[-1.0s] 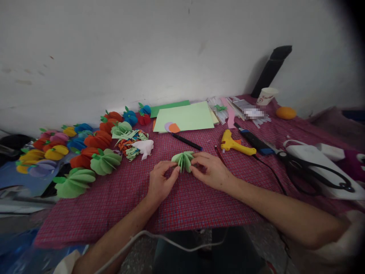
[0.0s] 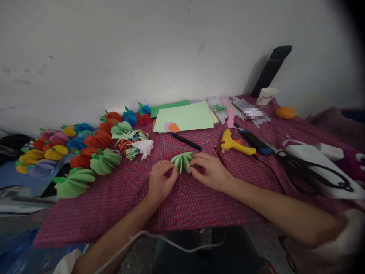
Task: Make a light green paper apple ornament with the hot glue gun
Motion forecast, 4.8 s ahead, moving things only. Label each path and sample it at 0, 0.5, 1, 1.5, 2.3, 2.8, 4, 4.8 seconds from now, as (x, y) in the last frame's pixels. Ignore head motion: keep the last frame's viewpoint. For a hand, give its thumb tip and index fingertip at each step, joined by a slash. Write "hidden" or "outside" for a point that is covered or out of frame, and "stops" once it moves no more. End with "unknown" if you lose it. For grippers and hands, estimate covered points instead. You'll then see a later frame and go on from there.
left hand: (176, 168)/(178, 170) (182, 171)/(178, 170) (177, 167)/(176, 175) (177, 167)/(175, 176) (180, 169)/(176, 176) (183, 171)/(179, 175) (180, 168)/(176, 176) (178, 168)/(176, 175)
right hand: (191, 168)/(190, 168) (191, 169)/(188, 169) (190, 169)/(189, 169) (190, 169)/(189, 169) (193, 169)/(189, 164) (190, 168)/(194, 174) (190, 172)/(180, 166) (190, 169)/(186, 153)

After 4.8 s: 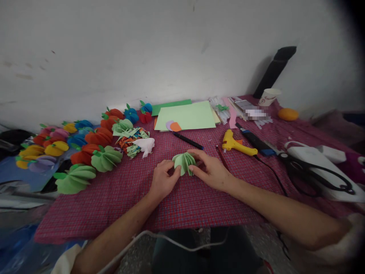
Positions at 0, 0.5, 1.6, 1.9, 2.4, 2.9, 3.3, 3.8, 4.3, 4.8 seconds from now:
right hand: (191, 168)/(188, 152) (191, 171)/(188, 155) (194, 166)/(197, 173) (194, 165)/(196, 173) (190, 172)/(183, 168) (190, 173)/(183, 167) (191, 173)/(183, 166) (193, 171)/(183, 159) (193, 171)/(183, 163) (194, 168)/(188, 165)

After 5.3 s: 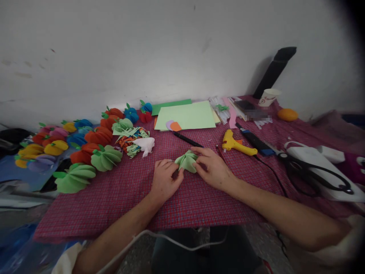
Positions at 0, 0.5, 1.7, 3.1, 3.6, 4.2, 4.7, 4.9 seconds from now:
light green paper apple ornament: (186, 161) (186, 161) (184, 159) (184, 167) (186, 172) (185, 173) (186, 174) (187, 177)
left hand: (182, 169)/(179, 175) (182, 169)/(179, 175) (181, 169)/(179, 173) (182, 168)/(181, 164) (185, 171)/(182, 166) (184, 169)/(182, 169) (185, 168)/(183, 172) (183, 166)/(180, 177)
right hand: (195, 164)/(195, 168) (194, 164)/(196, 170) (192, 169)/(187, 167) (194, 168)/(187, 157) (190, 167)/(189, 170) (191, 169)/(195, 172) (189, 169)/(195, 174) (189, 168)/(196, 176)

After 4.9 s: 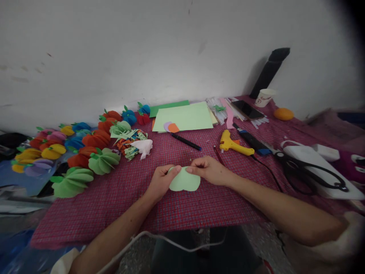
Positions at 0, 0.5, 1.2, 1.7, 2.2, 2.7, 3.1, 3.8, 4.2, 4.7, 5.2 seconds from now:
light green paper apple ornament: (184, 179) (187, 183) (194, 179) (193, 177) (194, 180) (195, 181) (194, 182) (193, 181) stops
left hand: (181, 167)/(178, 178) (184, 170)/(176, 183) (194, 192)/(201, 184) (195, 194)/(204, 188) (195, 185)/(188, 166) (193, 183)/(187, 160) (192, 179)/(185, 159) (192, 193)/(198, 187) (193, 197)/(198, 187) (192, 201)/(201, 190) (194, 197)/(199, 189)
right hand: (186, 170)/(194, 177) (186, 172)/(189, 177) (192, 169)/(191, 171) (194, 171)/(195, 169) (193, 177)/(194, 165) (198, 178)/(197, 177) (195, 176)/(195, 178) (194, 176)/(193, 172) (195, 177)/(195, 170) (216, 135)/(212, 133) (236, 153)/(228, 141)

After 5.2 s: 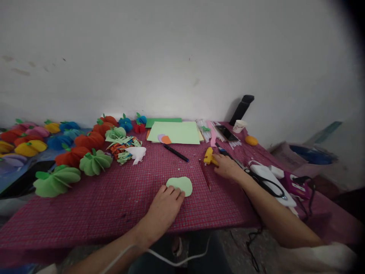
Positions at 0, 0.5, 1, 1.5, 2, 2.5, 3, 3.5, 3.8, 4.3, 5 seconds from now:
yellow hot glue gun: (210, 158) (211, 157) (215, 150) (203, 156) (194, 165) (202, 164) (200, 169) (195, 169) (195, 170) (196, 170) (197, 173)
left hand: (179, 201)/(184, 194) (178, 201)/(184, 192) (177, 199)/(184, 190) (170, 187)/(170, 172) (178, 197)/(183, 191) (183, 203)/(187, 193) stops
right hand: (216, 167)/(211, 156) (215, 164)/(213, 155) (211, 162)/(209, 159) (198, 168)/(194, 164) (190, 177)/(187, 175) (200, 175)/(199, 179) (198, 179)/(200, 185) (194, 179)/(197, 186) (193, 179)/(198, 187) (195, 180)/(200, 187) (196, 183)/(192, 182)

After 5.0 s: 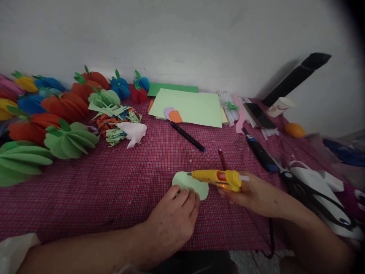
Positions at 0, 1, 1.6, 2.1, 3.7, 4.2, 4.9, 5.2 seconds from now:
yellow hot glue gun: (224, 179) (222, 180) (223, 179) (222, 178) hidden (220, 179) (238, 169) (240, 172)

